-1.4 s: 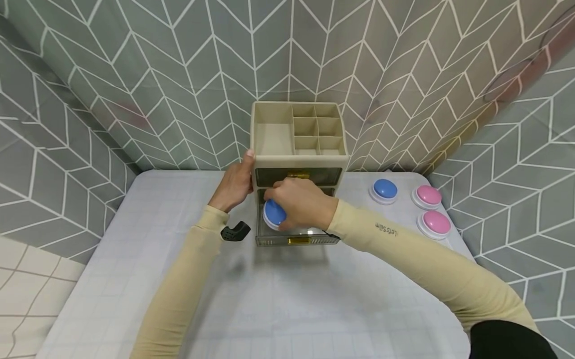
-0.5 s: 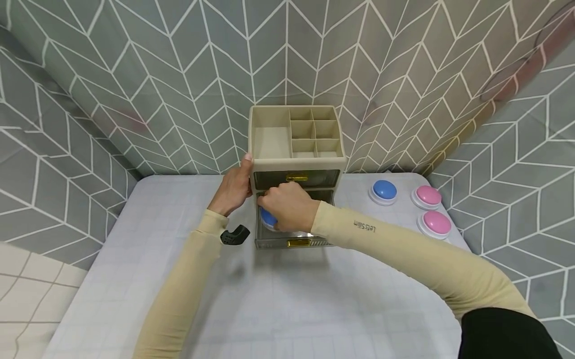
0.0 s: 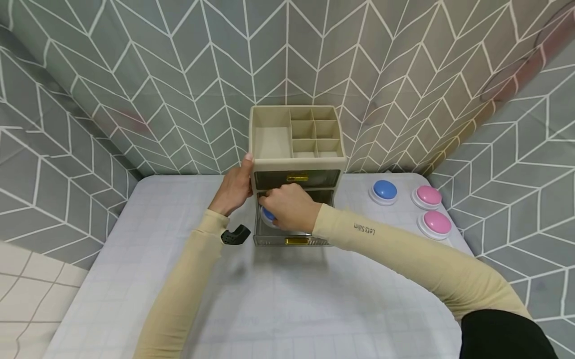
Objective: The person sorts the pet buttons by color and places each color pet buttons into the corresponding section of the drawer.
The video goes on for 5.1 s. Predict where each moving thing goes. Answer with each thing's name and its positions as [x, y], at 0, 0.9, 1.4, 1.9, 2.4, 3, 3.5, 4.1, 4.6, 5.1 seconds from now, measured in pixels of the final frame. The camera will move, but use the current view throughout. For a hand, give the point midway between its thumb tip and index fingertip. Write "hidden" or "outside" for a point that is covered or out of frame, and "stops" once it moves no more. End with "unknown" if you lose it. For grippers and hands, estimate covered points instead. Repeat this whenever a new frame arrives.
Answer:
blue pet button: [385, 191] [385, 191] [385, 191] [385, 191] [381, 191] [380, 190] [374, 201] [356, 199] [347, 198] [322, 202]
right hand: [267, 214] [365, 152] [402, 162] [386, 178] [378, 180] [376, 189] [366, 197] [348, 198] [340, 200] [316, 203]

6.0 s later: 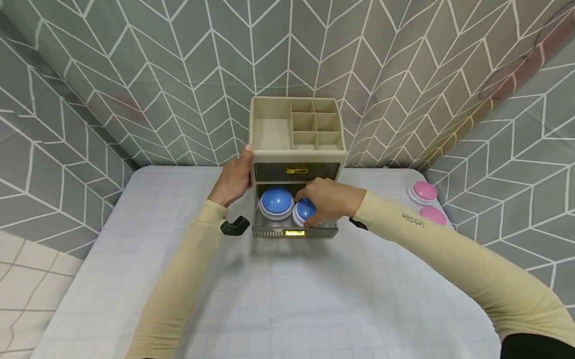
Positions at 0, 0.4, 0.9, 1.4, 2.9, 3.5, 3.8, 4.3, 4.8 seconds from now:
translucent drawer with gold handle: [295, 214] [295, 214] [295, 214] [295, 214] [296, 215] [295, 211] [296, 206] [295, 201] [294, 193]
right hand: [299, 216] [300, 217] [297, 216] [300, 211] [293, 243] [292, 234] [294, 224] [293, 210] [291, 198]

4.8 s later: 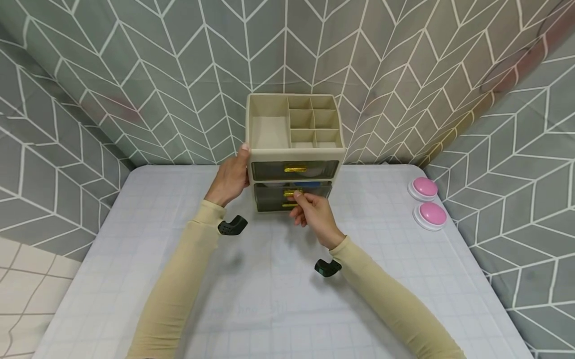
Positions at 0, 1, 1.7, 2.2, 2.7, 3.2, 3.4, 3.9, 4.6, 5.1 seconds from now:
translucent drawer with gold handle: [287, 205] [287, 205] [290, 205] [291, 204] [292, 205] [293, 214] [293, 218] [295, 227] stops
right hand: [289, 197] [289, 193] [291, 208] [291, 207] [292, 208] [293, 225] [293, 233] [295, 247] [338, 257] [437, 203]

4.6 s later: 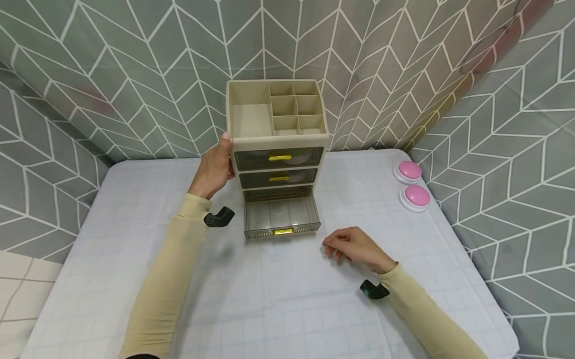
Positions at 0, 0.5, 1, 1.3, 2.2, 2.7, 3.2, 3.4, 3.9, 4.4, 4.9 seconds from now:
pink pet button: [415, 197] [415, 197] [415, 198] [416, 198] [415, 197] [378, 183] [333, 193] [316, 195] [281, 207] [269, 210] [264, 213]
right hand: [325, 245] [421, 187] [418, 187] [414, 194] [409, 192] [369, 185] [325, 198] [310, 200] [274, 210] [262, 215] [259, 217]

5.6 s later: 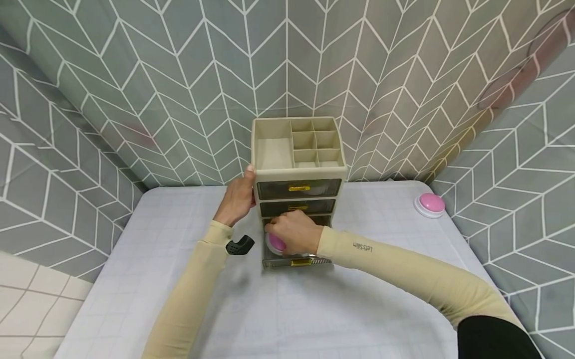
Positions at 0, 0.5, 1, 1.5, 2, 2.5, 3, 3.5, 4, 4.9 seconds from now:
pink pet button: [430, 204] [430, 204] [430, 204] [430, 204] [430, 204] [430, 204] [427, 204] [421, 202] [424, 207] [404, 213]
right hand: [276, 245] [277, 246] [274, 245] [302, 228] [378, 184] [430, 178] [429, 191] [423, 200] [424, 206] [399, 214]

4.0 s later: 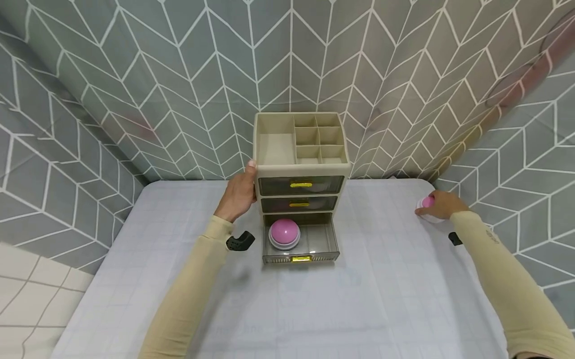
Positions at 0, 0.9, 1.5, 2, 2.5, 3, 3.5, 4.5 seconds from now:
pink pet button: [429, 206] [409, 212] [379, 214] [351, 216] [320, 226] [315, 233] [310, 235] [307, 238]
right hand: [427, 205] [402, 213] [371, 217] [343, 218] [313, 229] [309, 238] [305, 244] [305, 242]

